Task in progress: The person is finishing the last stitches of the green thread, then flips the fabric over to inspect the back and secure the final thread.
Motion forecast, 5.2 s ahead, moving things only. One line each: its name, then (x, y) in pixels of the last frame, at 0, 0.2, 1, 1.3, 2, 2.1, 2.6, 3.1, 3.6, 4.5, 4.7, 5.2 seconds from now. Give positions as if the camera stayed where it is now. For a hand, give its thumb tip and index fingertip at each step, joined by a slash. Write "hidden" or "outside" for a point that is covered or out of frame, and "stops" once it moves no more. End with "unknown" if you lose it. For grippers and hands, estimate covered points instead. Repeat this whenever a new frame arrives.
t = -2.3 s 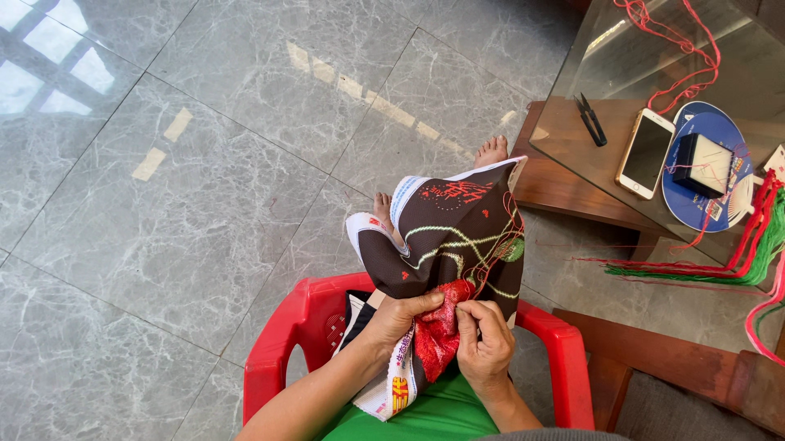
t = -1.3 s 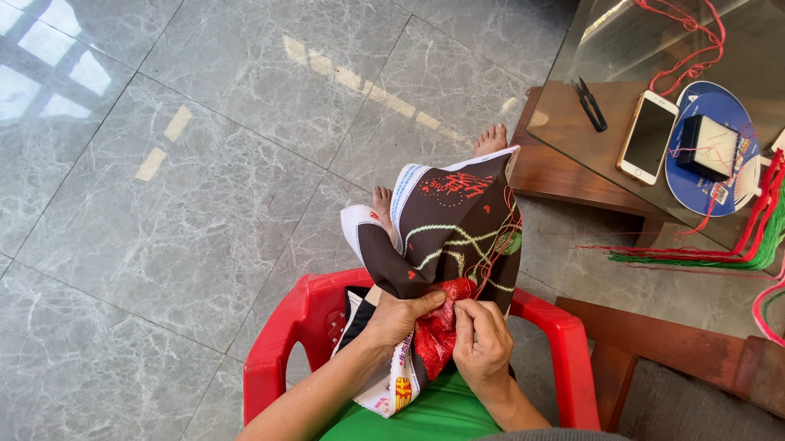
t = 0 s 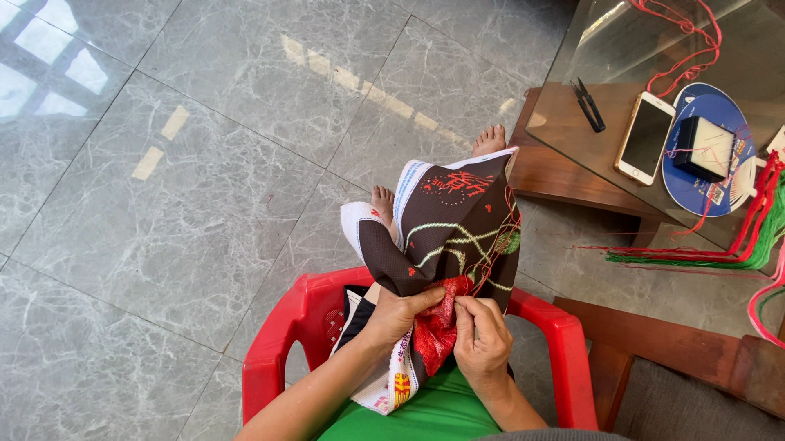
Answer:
needle with red thread: (454, 299) (454, 299) (454, 298) (453, 299) (452, 300) (453, 300) (451, 301) (466, 283) (438, 279) (430, 271) (428, 270) (528, 172)
left hand: (444, 291)/(432, 275) (444, 292)/(432, 272) (444, 294)/(436, 276) (443, 295)/(435, 276) (442, 295)/(437, 276) (442, 295)/(435, 276) (443, 295)/(435, 275) (444, 300)/(441, 272) (419, 280)/(419, 221) (431, 283)/(419, 250) (433, 286)/(425, 256) (425, 269)/(418, 228)
right hand: (461, 305)/(459, 297) (462, 305)/(459, 297) (463, 306)/(460, 296) (461, 306)/(458, 296) (460, 307)/(457, 297) (460, 306)/(457, 297) (457, 306)/(456, 299) (472, 291)/(468, 284) (431, 291)/(440, 281) (432, 274)/(435, 273) (435, 269)/(433, 272) (550, 118)/(550, 122)

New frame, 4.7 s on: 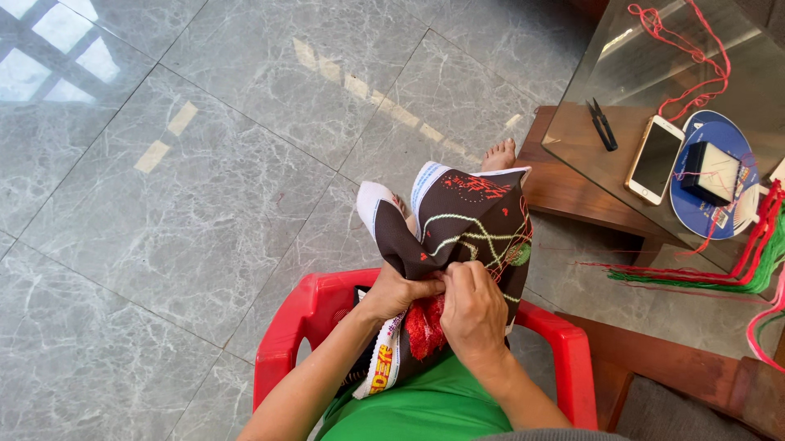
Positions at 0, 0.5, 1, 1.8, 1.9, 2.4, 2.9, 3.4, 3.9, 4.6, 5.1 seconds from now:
needle with red thread: (444, 273) (548, 183) (502, 228) (503, 212) (541, 193) (473, 241) (451, 280) (455, 298) (464, 280) (477, 283) (459, 286)
left hand: (446, 290)/(439, 261) (442, 271)/(435, 233) (438, 273)/(432, 237) (441, 279)/(434, 245) (439, 279)/(437, 249) (435, 279)/(436, 251) (437, 279)/(433, 256) (443, 287)/(437, 268) (446, 290)/(443, 272) stops
right hand: (452, 272)/(449, 276) (572, 133)/(572, 137) (484, 255)/(472, 232) (513, 200)/(523, 202) (559, 178)/(568, 182) (487, 265)/(474, 242) (450, 285)/(456, 284) (459, 303)/(461, 300) (470, 278)/(473, 279) (482, 296)/(482, 285) (472, 290)/(465, 284)

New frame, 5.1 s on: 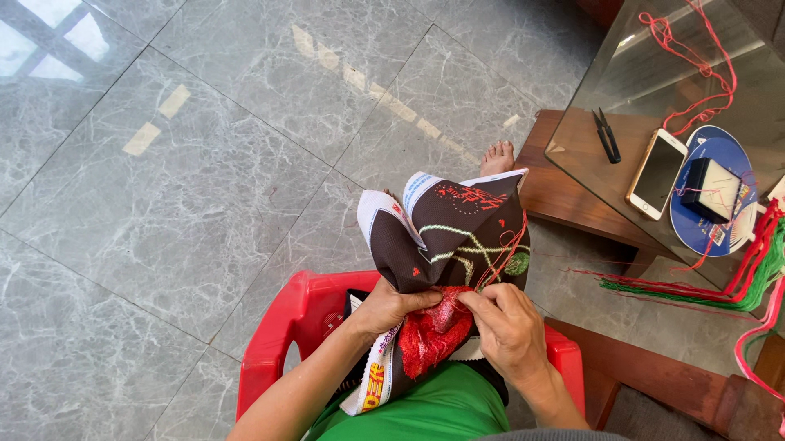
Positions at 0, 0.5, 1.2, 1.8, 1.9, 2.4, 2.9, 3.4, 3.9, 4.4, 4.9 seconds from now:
brown cross-stitch fabric with red flower: (442, 276) (441, 277) (441, 275) (434, 254) (436, 249) (430, 250) (431, 253) (441, 248) (446, 242) (444, 230) (444, 228)
needle with red thread: (457, 295) (457, 295) (455, 289) (470, 240) (469, 249) (465, 240) (459, 234) (461, 232) (457, 216) stops
left hand: (440, 299)/(439, 280) (440, 298)/(440, 280) (442, 293)/(439, 277) (438, 248)/(441, 213) (442, 244)/(444, 213) (445, 246)/(452, 222) (388, 294)/(397, 283) (418, 257)/(416, 243) (432, 238)/(428, 225) (439, 220)/(408, 183) (448, 221)/(442, 200)
right hand: (470, 300)/(464, 294) (480, 298)/(464, 295) (468, 294)/(467, 299) (462, 264)/(472, 243) (449, 275)/(473, 250) (471, 242)/(467, 234) (464, 235)/(461, 230) (467, 232)/(464, 230) (463, 215)/(460, 213) (466, 209)/(462, 210) (469, 210)/(464, 213)

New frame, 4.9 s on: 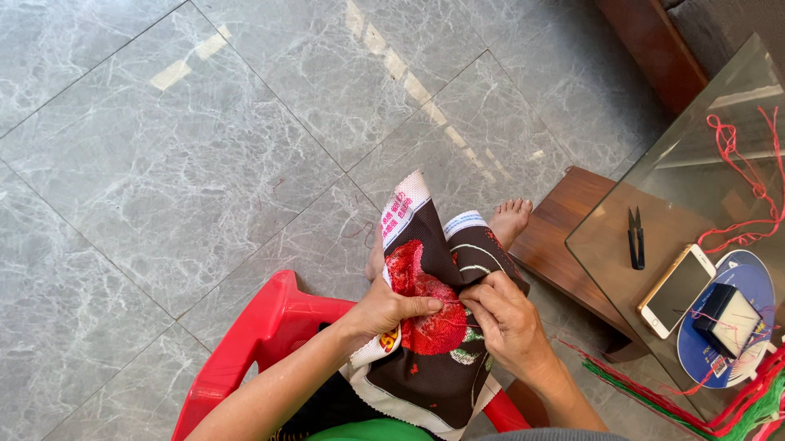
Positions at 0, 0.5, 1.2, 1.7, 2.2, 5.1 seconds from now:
brown cross-stitch fabric with red flower: (435, 310) (433, 311) (431, 312) (433, 311) (434, 311) (431, 368)
needle with red thread: (456, 300) (456, 299) (456, 303) (457, 304) (459, 305) outside
left hand: (441, 305)/(441, 275) (441, 305)/(443, 276) (441, 306)/(447, 269) (445, 308)/(448, 273) (447, 310)/(449, 268) (421, 340)/(423, 330)
right hand: (467, 299)/(460, 300) (469, 300)/(459, 298) (471, 300)/(455, 304) (476, 302)/(459, 306) (478, 304)/(457, 307) outside

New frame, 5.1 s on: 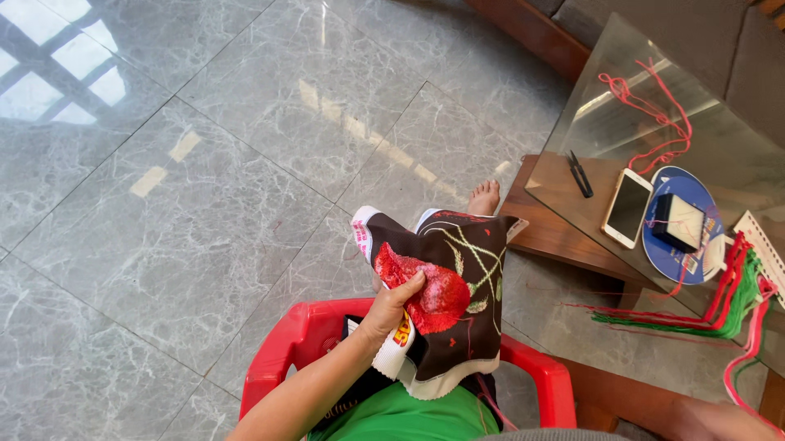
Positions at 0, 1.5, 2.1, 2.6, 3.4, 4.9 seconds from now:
needle with red thread: (493, 402) (431, 291) (440, 282) stops
right hand: (588, 410)/(582, 391) (429, 291)/(435, 296) (444, 284)/(448, 289) (453, 289)/(449, 276) (452, 283)/(445, 272) (447, 287)/(445, 276)

